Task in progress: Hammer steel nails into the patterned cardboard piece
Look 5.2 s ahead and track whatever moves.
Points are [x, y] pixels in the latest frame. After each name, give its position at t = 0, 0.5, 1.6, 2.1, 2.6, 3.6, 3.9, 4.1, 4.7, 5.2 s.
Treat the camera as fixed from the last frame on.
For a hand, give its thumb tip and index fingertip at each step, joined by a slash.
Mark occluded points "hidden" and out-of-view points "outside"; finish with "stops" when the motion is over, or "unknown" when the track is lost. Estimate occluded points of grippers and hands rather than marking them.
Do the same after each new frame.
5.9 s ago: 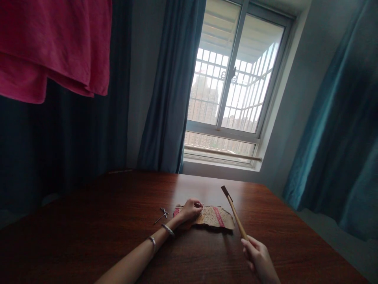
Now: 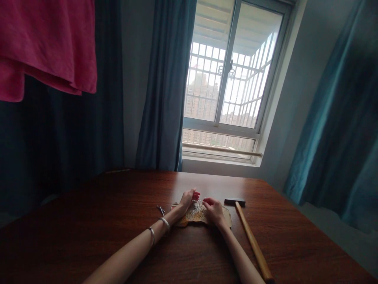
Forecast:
wooden-handled hammer: [249, 234] [249, 234] [249, 234] [249, 234] [248, 230] [219, 216] stops
left hand: [195, 187]/[199, 194] [197, 190]/[200, 196] [202, 204]/[202, 204] stops
right hand: [204, 201]/[202, 201] [202, 202]/[200, 202] [203, 206]/[201, 207] [243, 211]/[244, 209] [252, 244]/[256, 248] [227, 234]/[229, 244] [227, 234]/[229, 243] [228, 234]/[229, 243] stops

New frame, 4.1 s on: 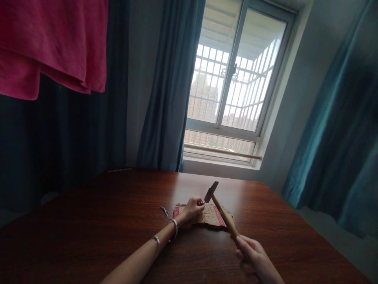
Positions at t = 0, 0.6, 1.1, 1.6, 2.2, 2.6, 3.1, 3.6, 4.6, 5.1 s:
wooden-handled hammer: [224, 217] [224, 218] [224, 216] [224, 217] [235, 217] [247, 223] [246, 224] [246, 226] [247, 231] [247, 231]
left hand: [204, 206]/[204, 206] [204, 206]/[204, 206] [204, 206]/[204, 206] [204, 206]/[204, 206] [204, 206]/[204, 207] [204, 206]/[204, 207] [204, 206]/[204, 207] [204, 206]/[204, 206] [209, 207]/[207, 198] [183, 190]/[179, 195]
right hand: [235, 236]/[235, 244] [234, 236]/[233, 244] [234, 236]/[233, 245] [234, 236]/[234, 245] [242, 234]/[238, 235] [251, 233]/[251, 230] [251, 235]/[251, 229] [250, 236]/[250, 233] [221, 202]/[219, 199] [214, 208]/[211, 206]

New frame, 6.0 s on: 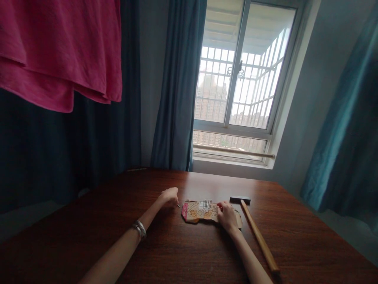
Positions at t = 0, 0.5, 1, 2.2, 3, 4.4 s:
steel nail: [178, 206] [209, 195] [213, 198] [212, 204] stops
left hand: [177, 205]/[176, 202] [209, 194]/[208, 196] [211, 194]/[211, 197] [205, 193]/[206, 194] [213, 202]/[213, 202] [210, 204]/[212, 204]
right hand: [220, 207]/[217, 206] [213, 198]/[211, 196] [214, 198]/[212, 196] [214, 202]/[212, 202] [214, 204]/[211, 205] [258, 236]/[258, 235]

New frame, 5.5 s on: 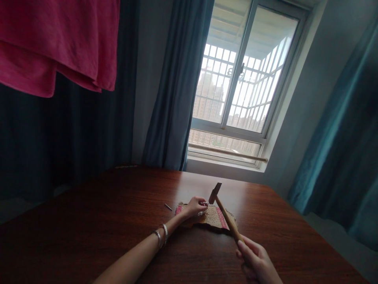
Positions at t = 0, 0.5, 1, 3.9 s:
wooden-handled hammer: [228, 219] [227, 220] [228, 218] [260, 240]
right hand: [237, 240]/[232, 237] [238, 241]/[231, 236] [238, 241]/[231, 237] [266, 250]/[268, 241]

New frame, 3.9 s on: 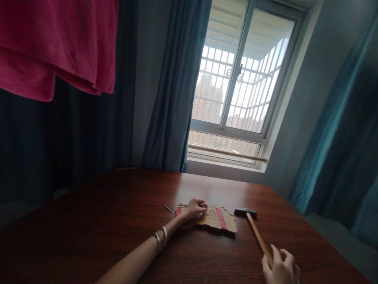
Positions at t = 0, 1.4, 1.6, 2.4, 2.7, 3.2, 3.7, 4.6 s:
steel nail: [168, 208] [168, 208] [170, 207] [187, 201] [194, 198] [207, 207] stops
left hand: [205, 209]/[206, 209] [173, 208]/[169, 209] [172, 212]/[167, 212] [167, 209]/[167, 206] [194, 202]/[192, 205] [210, 211]/[208, 214] [200, 188]/[202, 192] [201, 193]/[203, 197]
right hand: [266, 251]/[268, 242] [222, 212]/[219, 217] [222, 213]/[219, 217] [222, 213]/[219, 217] [220, 210]/[215, 210] [210, 210]/[207, 209] [212, 204]/[210, 206] [211, 206]/[207, 207]

